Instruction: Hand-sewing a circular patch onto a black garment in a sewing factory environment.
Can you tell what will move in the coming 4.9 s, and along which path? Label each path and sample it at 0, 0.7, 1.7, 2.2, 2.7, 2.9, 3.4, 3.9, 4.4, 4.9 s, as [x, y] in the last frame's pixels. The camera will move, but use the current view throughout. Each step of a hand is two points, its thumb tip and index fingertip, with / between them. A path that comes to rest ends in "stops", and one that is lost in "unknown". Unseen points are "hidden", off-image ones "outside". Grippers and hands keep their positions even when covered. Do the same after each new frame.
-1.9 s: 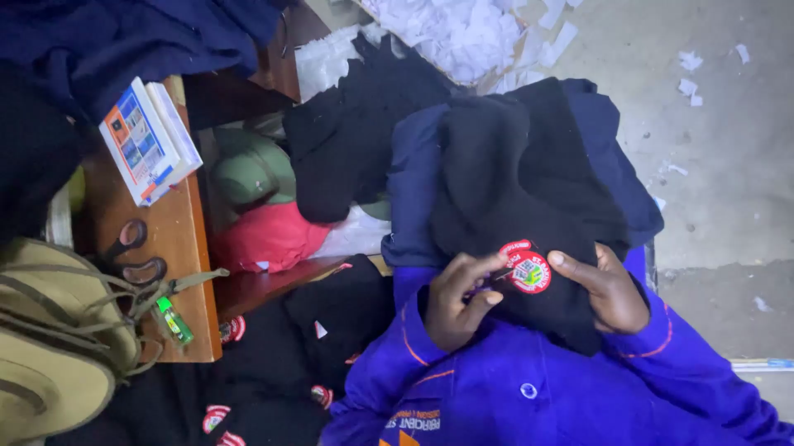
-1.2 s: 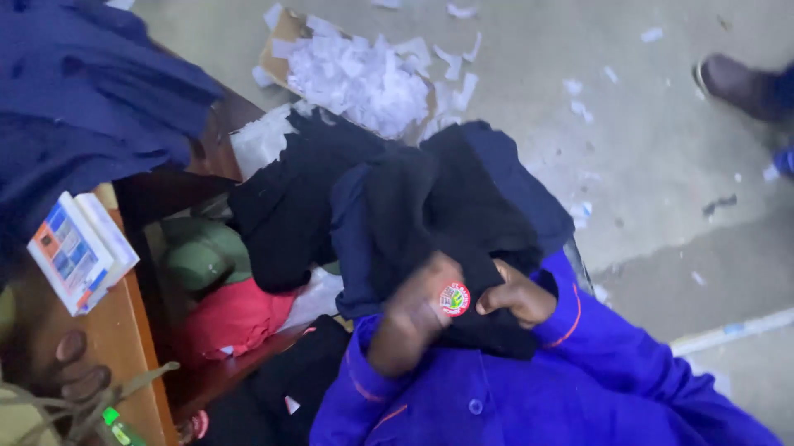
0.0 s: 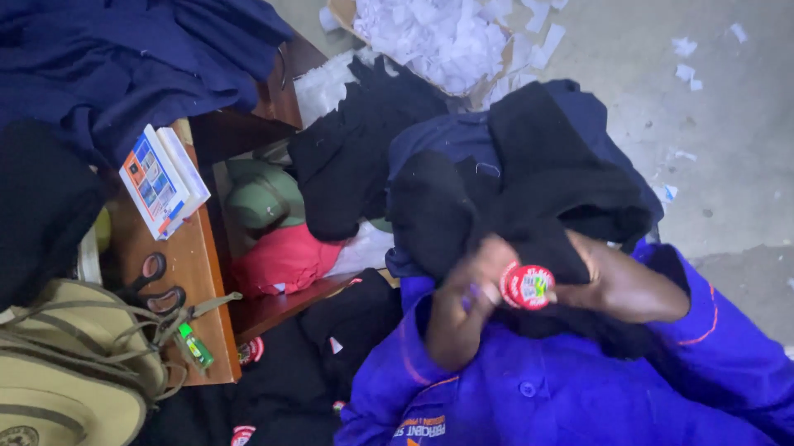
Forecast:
black sweater with red round patch: [533, 235] [540, 243] [480, 211] [568, 309] hidden hidden hidden hidden hidden hidden
black sweater with red round patch: [351, 146] [351, 146] [343, 136] [485, 169] [531, 194] [506, 208] [534, 215] [521, 198] [523, 201] [515, 197]
small purple thread snips: [470, 297] [515, 286] hidden hidden hidden hidden hidden hidden [490, 228] [513, 222]
left hand: [494, 287]/[512, 272] [516, 290]/[541, 262] [321, 186]/[325, 178] [476, 302]/[506, 312] [446, 234]/[460, 224] [360, 272]/[363, 275] [430, 206]/[420, 172] [541, 281]/[552, 279] [498, 227]/[486, 193] [516, 228]/[510, 198]
right hand: [540, 295]/[526, 239] [567, 227]/[571, 172] [521, 226]/[502, 206] [572, 103]/[500, 89] [648, 166]/[598, 148] [562, 241]/[543, 216] [579, 271]/[584, 225] [529, 233]/[524, 212] [535, 202]/[538, 205] [540, 189]/[538, 196]

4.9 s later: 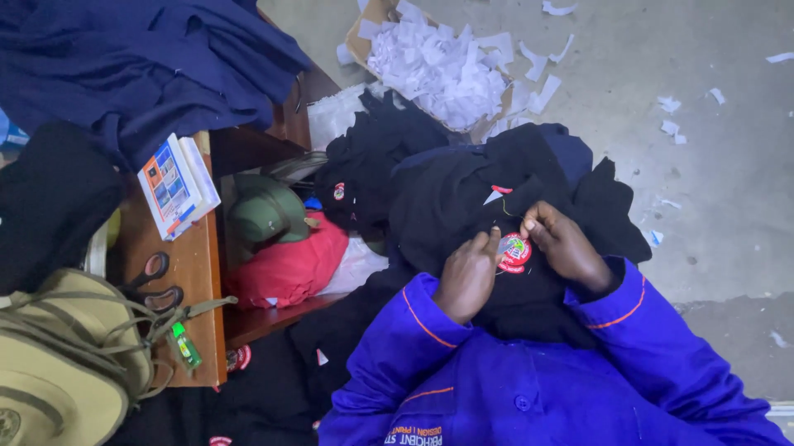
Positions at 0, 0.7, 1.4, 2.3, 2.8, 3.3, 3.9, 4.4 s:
black sweater with red round patch: [502, 229] [498, 242] [522, 237] [523, 259] [408, 249] [449, 267] [479, 256] [473, 259]
small purple thread snips: [500, 251] [509, 299] [407, 236] [443, 291] [438, 268] [452, 315] [496, 328] [497, 322]
left hand: [502, 258]/[498, 230] [504, 300]/[508, 291] [430, 237]/[421, 235] [478, 287]/[456, 242] [465, 292]/[462, 260] [464, 325]/[460, 298] [504, 333]/[492, 290] [495, 334]/[489, 312]
right hand: [526, 223]/[524, 229] [593, 229]/[593, 235] [559, 270]/[559, 259] [585, 285]/[558, 256] unknown

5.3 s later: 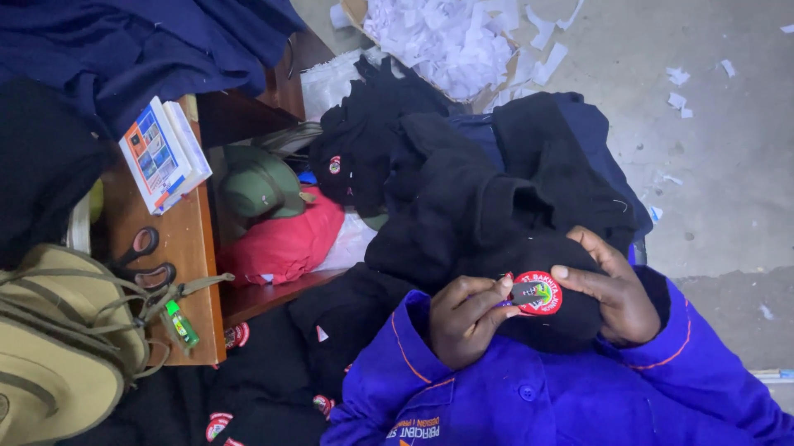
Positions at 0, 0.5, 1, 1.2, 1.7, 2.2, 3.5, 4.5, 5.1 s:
small purple thread snips: [519, 297] [521, 293] [517, 292] [516, 290] [515, 286] [501, 280] [503, 279] [512, 299] [513, 296]
left hand: [518, 309]/[509, 285] [521, 304]/[513, 285] [515, 303]/[507, 280] [515, 301]/[507, 280] [510, 298]/[507, 279] [499, 286]/[502, 268] [501, 283]/[503, 270] [508, 313]/[510, 289] [511, 311]/[509, 286]
right hand: [555, 272]/[562, 260] [554, 270]/[565, 258] [555, 272]/[557, 255] [555, 271]/[551, 243] [556, 273]/[561, 255] [557, 276]/[552, 243] [544, 281]/[549, 265] [562, 261]/[566, 260] [560, 259]/[562, 263]

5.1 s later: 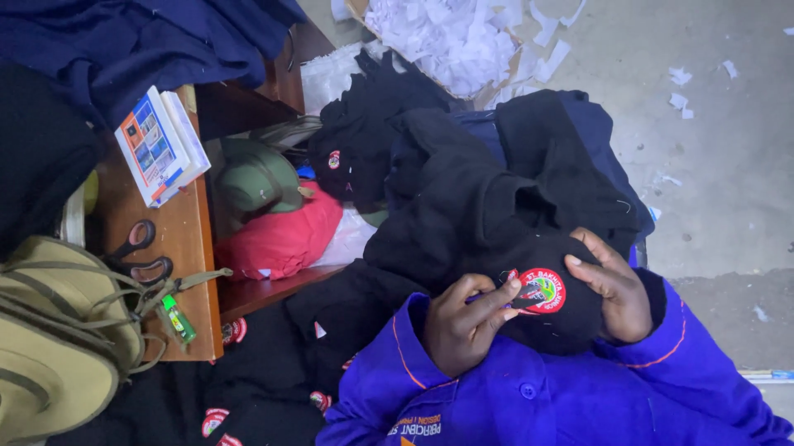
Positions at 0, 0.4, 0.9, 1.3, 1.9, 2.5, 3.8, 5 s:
right hand: [567, 257]/[569, 260] [568, 272]/[559, 259] [566, 263]/[565, 256] [573, 266]/[580, 263] [586, 267]/[591, 264] [574, 257]/[574, 258] [576, 262]/[578, 256] [574, 258]/[569, 249]

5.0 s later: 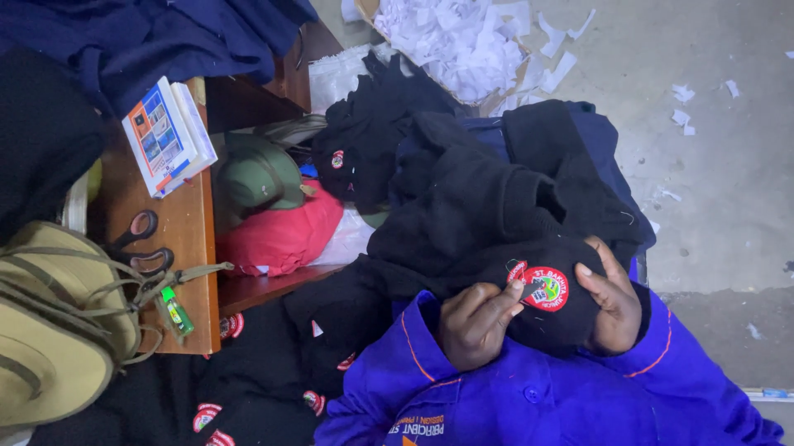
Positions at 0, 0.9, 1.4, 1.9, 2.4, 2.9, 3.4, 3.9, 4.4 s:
right hand: [578, 267]/[573, 258] [575, 263]/[569, 264] [577, 263]/[570, 259] [577, 264]/[572, 263] [576, 254]/[567, 247] [568, 252]/[565, 236] [571, 256]/[566, 243] [572, 256]/[567, 245] [565, 252]/[557, 237]

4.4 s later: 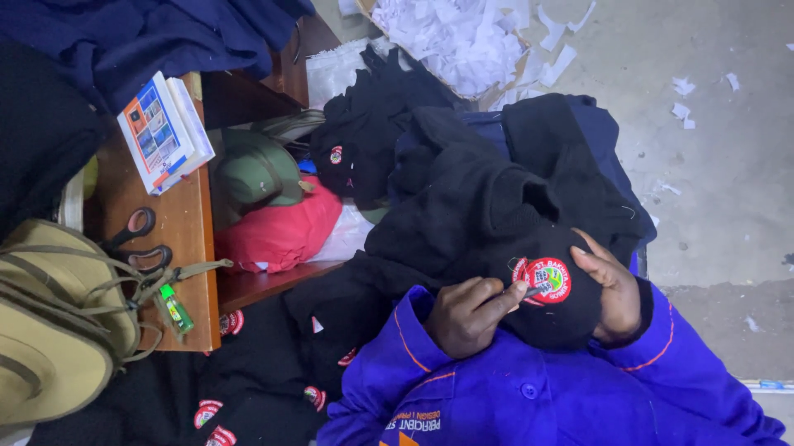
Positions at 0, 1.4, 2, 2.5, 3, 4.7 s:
small purple thread snips: [527, 292] [521, 294] [524, 291] [522, 287] [487, 271] [515, 288]
left hand: [517, 305]/[527, 290] [511, 306]/[518, 286] [514, 301]/[520, 288] [512, 299]/[518, 285] [491, 283]/[500, 258] [510, 298]/[515, 281]
right hand: [567, 248]/[559, 233] [571, 249]/[563, 234] [567, 249]/[551, 237] [568, 248]/[559, 232] [560, 298]/[533, 277] [563, 273]/[549, 254]

